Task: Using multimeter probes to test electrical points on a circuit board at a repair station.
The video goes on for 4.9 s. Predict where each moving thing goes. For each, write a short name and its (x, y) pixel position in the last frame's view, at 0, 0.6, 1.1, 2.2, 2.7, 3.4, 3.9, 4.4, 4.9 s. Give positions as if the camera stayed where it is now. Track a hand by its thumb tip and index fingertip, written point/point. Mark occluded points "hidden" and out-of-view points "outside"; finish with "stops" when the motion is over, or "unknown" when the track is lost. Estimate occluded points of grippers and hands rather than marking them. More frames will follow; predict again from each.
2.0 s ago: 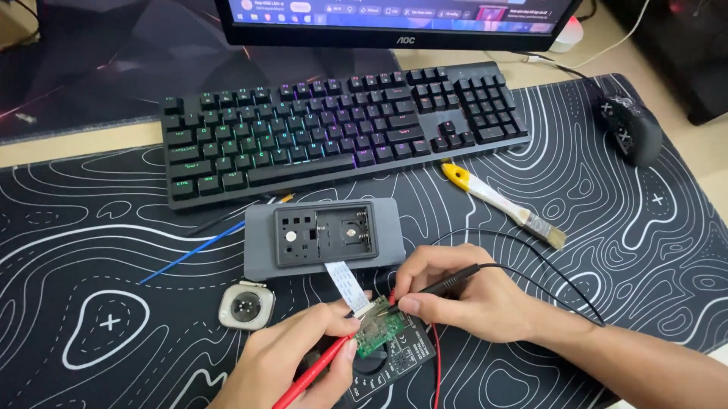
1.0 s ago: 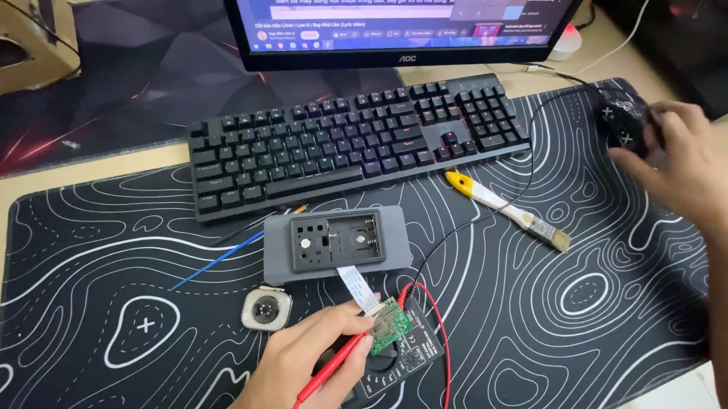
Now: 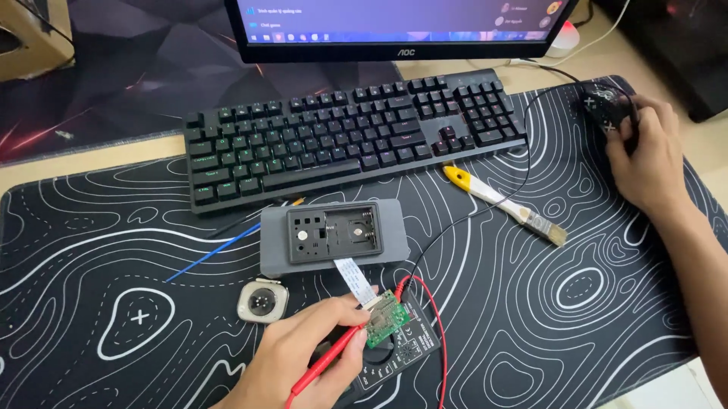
black multimeter probe: (632, 118) (642, 120) (641, 121) (638, 124) (642, 124) (421, 108) (351, 147) (420, 79) (416, 101)
black computer mouse: (611, 111) (624, 120) (624, 119) (622, 124) (623, 124) (630, 136) stops
right hand: (615, 133)/(630, 136) (634, 136)/(643, 140) (636, 134)/(642, 144) (627, 146)/(639, 147) (629, 141)/(641, 148) (418, 120)/(399, 133) (355, 156)/(372, 164) (419, 93)/(414, 118) (415, 114)/(419, 129)

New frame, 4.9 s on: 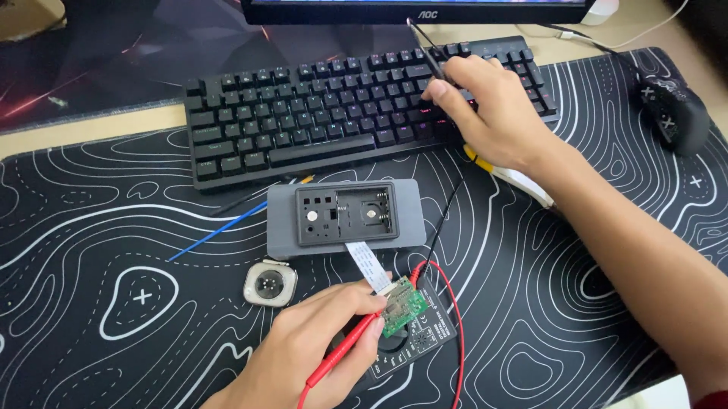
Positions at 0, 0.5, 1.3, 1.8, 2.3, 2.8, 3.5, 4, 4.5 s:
black multimeter probe: (438, 72) (431, 76) (435, 88) (432, 99) (379, 121) (470, 56) (429, 84) (431, 86) (418, 90)
right hand: (436, 86)/(440, 103) (433, 91)/(446, 108) (427, 96)/(448, 106) (423, 107)/(414, 101) (378, 132)/(362, 116) (451, 65)/(451, 82) (430, 91)/(437, 93) (421, 94)/(437, 102) (391, 99)/(421, 116)

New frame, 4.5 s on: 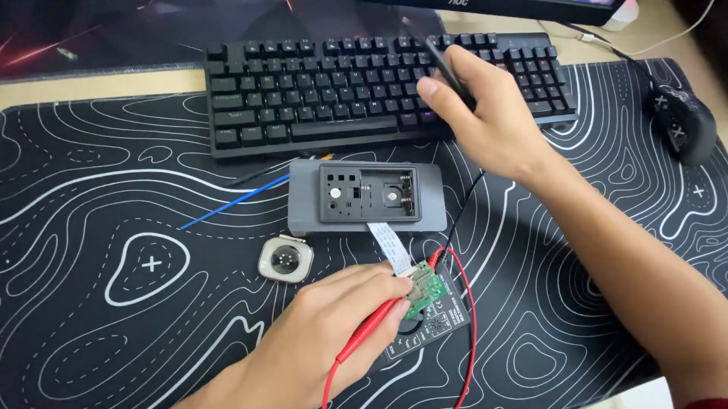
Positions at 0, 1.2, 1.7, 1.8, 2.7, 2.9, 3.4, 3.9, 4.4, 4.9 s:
black multimeter probe: (450, 75) (346, 50) (452, 50) (453, 47) (492, 240) (492, 260) (491, 257) (490, 260) (494, 260) (499, 270)
red multimeter probe: (367, 329) (367, 330) (369, 329) (367, 330) (366, 332) (364, 333) (359, 335) stops
right hand: (422, 82)/(449, 102) (318, 54)/(358, 65) (427, 54)/(455, 85) (429, 54)/(459, 86) (479, 271)/(464, 256) (481, 282)/(460, 267) (482, 269)/(458, 262) (481, 272)/(451, 262) (483, 271)/(463, 266) (471, 281)/(463, 271)

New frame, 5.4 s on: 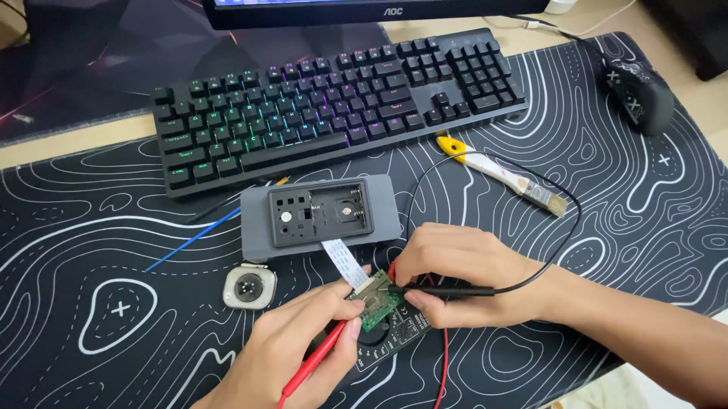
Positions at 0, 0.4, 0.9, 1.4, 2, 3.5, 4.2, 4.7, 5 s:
black multimeter probe: (448, 291) (450, 292) (449, 291) (449, 290) (448, 287) (229, 103) (280, 135) (254, 135) (327, 63)
left hand: (355, 327)/(361, 307) (357, 325)/(362, 310) (357, 327)/(363, 309) (352, 326)/(360, 317) (354, 328)/(360, 307) (355, 325)/(354, 322) stops
right hand: (407, 295)/(400, 288) (406, 293)/(397, 292) (407, 293)/(398, 293) (407, 293)/(396, 291) (407, 293)/(395, 290) (227, 88)/(187, 104) (259, 132)/(244, 143) (251, 124)/(220, 137) (313, 68)/(287, 79)

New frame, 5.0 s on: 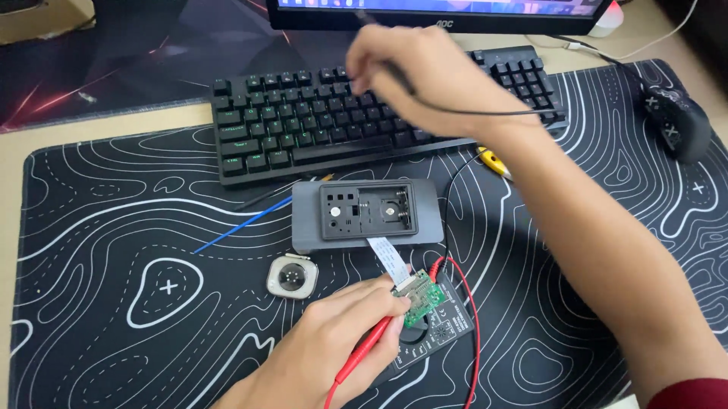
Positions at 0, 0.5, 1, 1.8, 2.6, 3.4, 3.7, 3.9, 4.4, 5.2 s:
black multimeter probe: (392, 68) (388, 103) (330, 122) (409, 97) (310, 123) (362, 98) (350, 105) (288, 99) (402, 105) (376, 106)
right hand: (379, 72)/(352, 80) (363, 105)/(349, 115) (317, 109)/(289, 122) (387, 111)/(376, 133) (309, 114)/(269, 128) (348, 117)/(333, 123) (337, 121)/(334, 135) (298, 115)/(257, 125) (390, 117)/(363, 125) (369, 126)/(339, 120)

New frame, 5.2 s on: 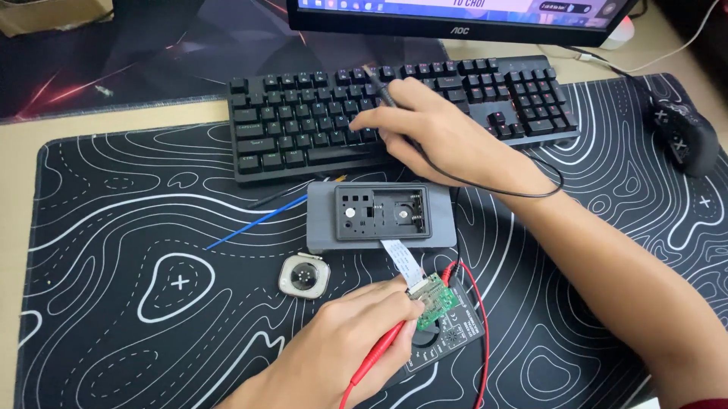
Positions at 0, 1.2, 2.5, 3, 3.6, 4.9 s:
black multimeter probe: (394, 109) (315, 92) (364, 52) (371, 62) (474, 101) (514, 297)
right hand: (386, 128)/(355, 122) (322, 104)/(286, 108) (372, 77)/(342, 80) (369, 143)/(344, 102) (454, 125)/(433, 109) (480, 312)/(467, 300)

